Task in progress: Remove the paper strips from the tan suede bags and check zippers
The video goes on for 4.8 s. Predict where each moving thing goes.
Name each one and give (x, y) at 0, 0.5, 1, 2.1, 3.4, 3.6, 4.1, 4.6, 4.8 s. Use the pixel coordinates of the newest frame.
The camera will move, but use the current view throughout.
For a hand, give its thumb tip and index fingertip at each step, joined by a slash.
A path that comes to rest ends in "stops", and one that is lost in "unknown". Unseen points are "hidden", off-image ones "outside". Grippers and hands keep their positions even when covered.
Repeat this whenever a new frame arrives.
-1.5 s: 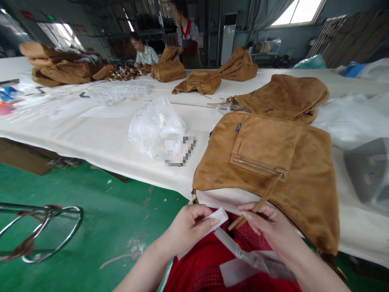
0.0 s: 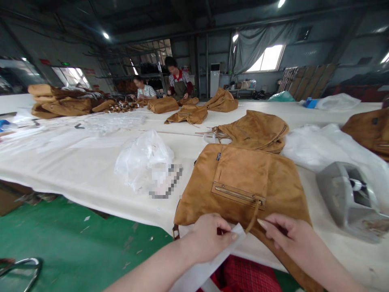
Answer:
long white paper strip: (210, 266) (229, 243) (231, 239) (251, 207) (241, 219) (245, 214) (254, 206) (236, 244) (233, 253)
left hand: (237, 236)/(233, 240) (249, 218)/(241, 226) (253, 211)/(249, 216) (254, 203)/(252, 211) (254, 209)/(249, 221) (249, 214)/(245, 219) (257, 204)/(252, 212) (252, 200)/(252, 208) (250, 200)/(250, 206)
right hand: (259, 223)/(262, 232) (265, 217)/(257, 199) (265, 217)/(257, 203) (263, 211)/(258, 213) (261, 214)/(256, 209) (259, 213)/(257, 215) (260, 208)/(257, 212) (262, 210)/(261, 216) (257, 208)/(258, 218)

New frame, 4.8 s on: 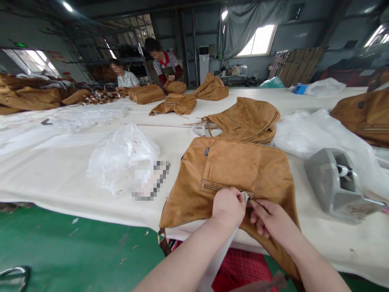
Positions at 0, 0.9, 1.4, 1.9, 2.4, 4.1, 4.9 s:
long white paper strip: (224, 250) (216, 260) (244, 200) (248, 199) (218, 252) (216, 258) (219, 264)
left hand: (241, 194)/(241, 200) (239, 199)/(241, 204) (242, 209)/(242, 208) (247, 217)/(248, 206) (249, 206)/(250, 222) (245, 207)/(247, 219) (244, 213)/(248, 225)
right hand: (248, 203)/(249, 212) (242, 198)/(249, 212) (242, 202)/(248, 211) (245, 198)/(253, 213) (248, 199)/(253, 215) outside (291, 218)/(289, 228)

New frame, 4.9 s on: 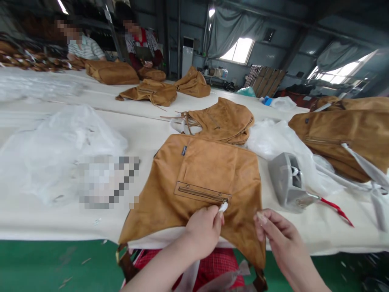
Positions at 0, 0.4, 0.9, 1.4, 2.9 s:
long white paper strip: (191, 272) (188, 274) (190, 265) (203, 266) (205, 276)
left hand: (219, 213)/(222, 225) (219, 215)/(221, 223) (217, 211)/(222, 228) (221, 214)/(223, 230) (226, 232)/(223, 239)
right hand: (260, 216)/(258, 224) (223, 212)/(229, 226) (225, 217)/(224, 228) (217, 220)/(222, 230) (223, 222)/(225, 230)

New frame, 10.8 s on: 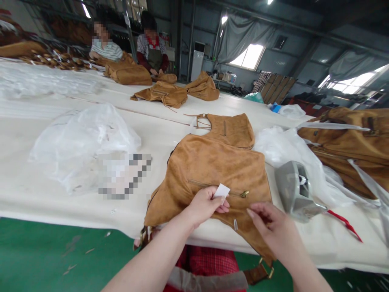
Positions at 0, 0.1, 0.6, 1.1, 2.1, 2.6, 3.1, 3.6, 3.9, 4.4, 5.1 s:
small white paper piece: (222, 192) (222, 192) (223, 193) (227, 204) (231, 201) (230, 199) (232, 199) (231, 199) (231, 197) (229, 199) (231, 196)
left hand: (229, 199)/(228, 199) (230, 199)/(227, 199) (231, 200)/(228, 202) (228, 212)/(230, 212) (231, 205)/(235, 212) (231, 204)/(240, 207) (233, 200)/(239, 205) (232, 198)/(237, 203) (231, 199)/(236, 207) (234, 200)/(237, 206) (228, 204)/(232, 195)
right hand: (251, 213)/(248, 211) (246, 224)/(240, 223) (246, 199)/(251, 194) (247, 203)/(244, 201) (236, 204)/(236, 206) (237, 208)/(233, 203) (237, 198)/(237, 208) (238, 202)/(236, 208) (235, 197)/(233, 206) (239, 196)/(235, 204) (235, 195)/(234, 208)

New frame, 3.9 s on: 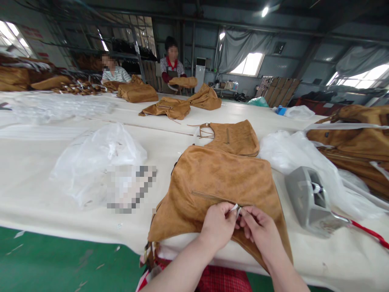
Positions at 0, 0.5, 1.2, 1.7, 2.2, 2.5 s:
left hand: (236, 212)/(242, 221) (239, 212)/(243, 219) (233, 216)/(237, 207) (233, 210)/(238, 210) (235, 212)/(239, 218) (234, 209)/(237, 215)
right hand: (240, 209)/(239, 219) (244, 208)/(241, 216) (239, 207)/(240, 221) (240, 208)/(239, 221) (271, 216)/(267, 217) (340, 211)/(335, 211)

